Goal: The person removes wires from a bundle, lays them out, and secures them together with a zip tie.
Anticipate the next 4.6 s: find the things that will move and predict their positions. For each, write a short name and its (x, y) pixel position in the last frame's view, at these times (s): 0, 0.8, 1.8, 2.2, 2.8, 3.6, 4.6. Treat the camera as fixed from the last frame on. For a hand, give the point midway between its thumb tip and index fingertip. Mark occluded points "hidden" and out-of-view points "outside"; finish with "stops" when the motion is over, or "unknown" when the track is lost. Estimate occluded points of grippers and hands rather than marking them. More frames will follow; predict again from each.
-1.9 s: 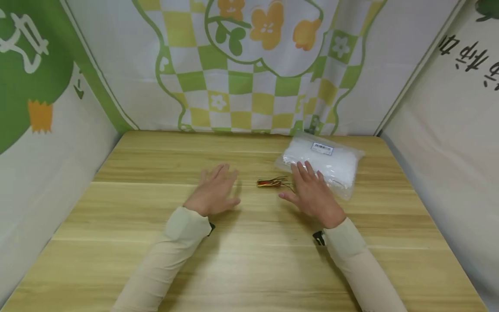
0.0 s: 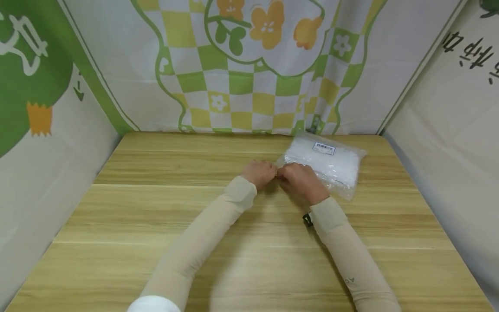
bundle of colored wires: (278, 176) (265, 172) (249, 185) (249, 185) (251, 185) (254, 187) (237, 184)
left hand: (264, 173) (252, 179) (235, 189) (236, 189) (238, 189) (239, 191) (226, 187)
right hand: (272, 182) (260, 174) (250, 182) (250, 184) (250, 183) (252, 183) (260, 179)

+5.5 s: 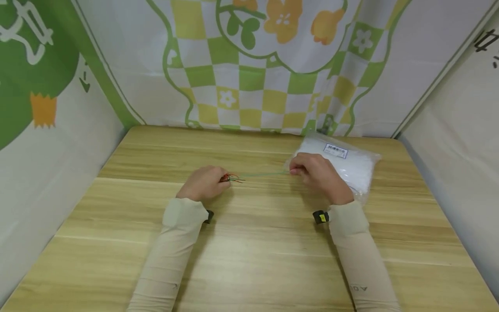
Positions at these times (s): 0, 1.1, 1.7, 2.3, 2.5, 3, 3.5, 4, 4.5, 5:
bundle of colored wires: (228, 179) (226, 179) (230, 174) (242, 181) (238, 183) (221, 177) (212, 171) (208, 172) (204, 173) (206, 176)
green wire: (253, 175) (265, 191) (252, 180) (262, 173) (261, 175) (258, 175) (255, 174) (254, 174) (254, 174) (255, 178)
left hand: (219, 184) (217, 184) (231, 180) (244, 185) (239, 187) (221, 182) (211, 177) (207, 179) (205, 177) (204, 182)
right hand: (283, 172) (296, 170) (286, 170) (282, 172) (285, 172) (294, 169) (297, 170) (298, 173) stops

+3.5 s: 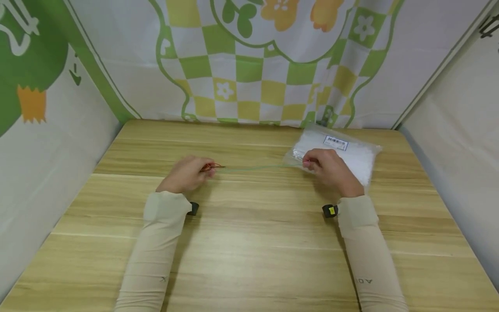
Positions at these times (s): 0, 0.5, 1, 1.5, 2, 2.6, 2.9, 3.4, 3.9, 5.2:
bundle of colored wires: (210, 166) (205, 167) (202, 168) (203, 171) (201, 173) (196, 169) (203, 170) (225, 173) (236, 178) (257, 189)
green wire: (254, 168) (252, 168) (253, 169) (254, 172) (253, 176) (251, 179) (254, 185) stops
left hand: (209, 172) (204, 174) (202, 172) (202, 177) (203, 176) (198, 176) (203, 176) (215, 178) (225, 182) (251, 195)
right hand: (297, 164) (298, 166) (300, 167) (301, 169) (295, 174) (292, 176) (292, 174) (279, 176) (266, 184) (252, 189)

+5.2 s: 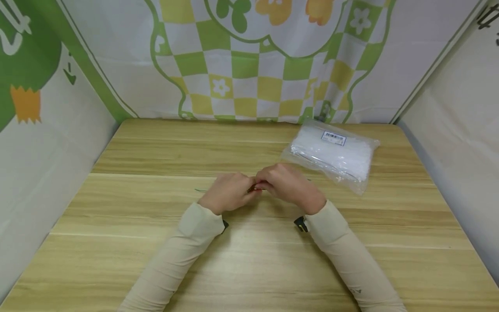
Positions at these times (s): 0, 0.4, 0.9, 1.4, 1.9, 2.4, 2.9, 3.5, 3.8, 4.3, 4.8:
bundle of colored wires: (255, 186) (257, 183) (245, 174) (235, 163) hidden hidden hidden hidden hidden hidden hidden
brown wire: hidden (264, 180) (262, 170) (262, 162) (262, 161) (262, 157) (263, 156) (261, 160) (260, 161) (260, 162) (258, 165)
left hand: (248, 192) (247, 189) (237, 182) (232, 170) (220, 171) (211, 171) (210, 165) (205, 171) (202, 172) (199, 173) (193, 175)
right hand: (249, 186) (263, 180) (271, 171) (286, 162) (299, 156) (307, 155) (311, 155) (308, 158) stops

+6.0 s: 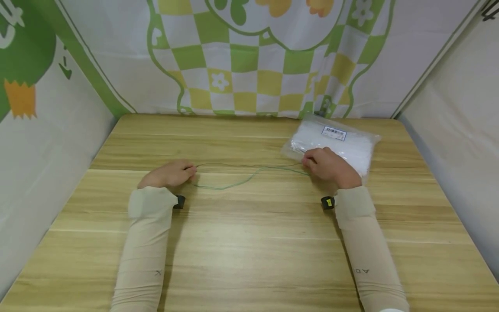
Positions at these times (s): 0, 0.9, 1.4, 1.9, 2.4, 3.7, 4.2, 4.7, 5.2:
bundle of colored wires: hidden (196, 166) (209, 168) (223, 172) (234, 177) (252, 185) (253, 180) (239, 169) (248, 173)
left hand: (189, 173) (194, 171) (205, 174) (217, 178) (227, 181) (244, 191) (246, 187) (231, 176) (239, 180)
right hand: (296, 164) (298, 166) (290, 165) (278, 171) (268, 178) (260, 186) (262, 182) (265, 176) (256, 185)

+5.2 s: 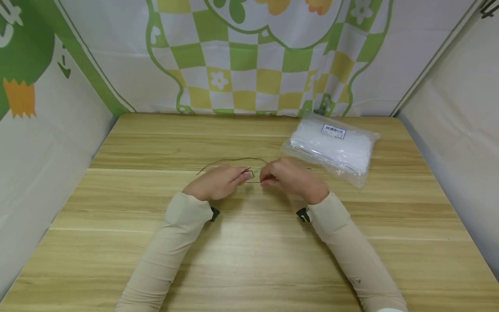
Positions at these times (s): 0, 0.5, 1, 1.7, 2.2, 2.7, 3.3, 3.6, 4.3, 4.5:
bundle of colored wires: (247, 172) (229, 161) (221, 162) hidden hidden hidden hidden hidden hidden hidden
black wire: (253, 180) (256, 164) (259, 155) (258, 149) (257, 156) (257, 156) (255, 157) (255, 158) (254, 162) (254, 165)
left hand: (239, 179) (222, 170) (218, 168) (212, 163) (208, 164) (202, 164) (199, 164) (201, 163) (205, 170) (205, 172)
right hand: (256, 184) (272, 162) (285, 153) (294, 152) (295, 153) (297, 155) (296, 156) (296, 158) (292, 161) (290, 163)

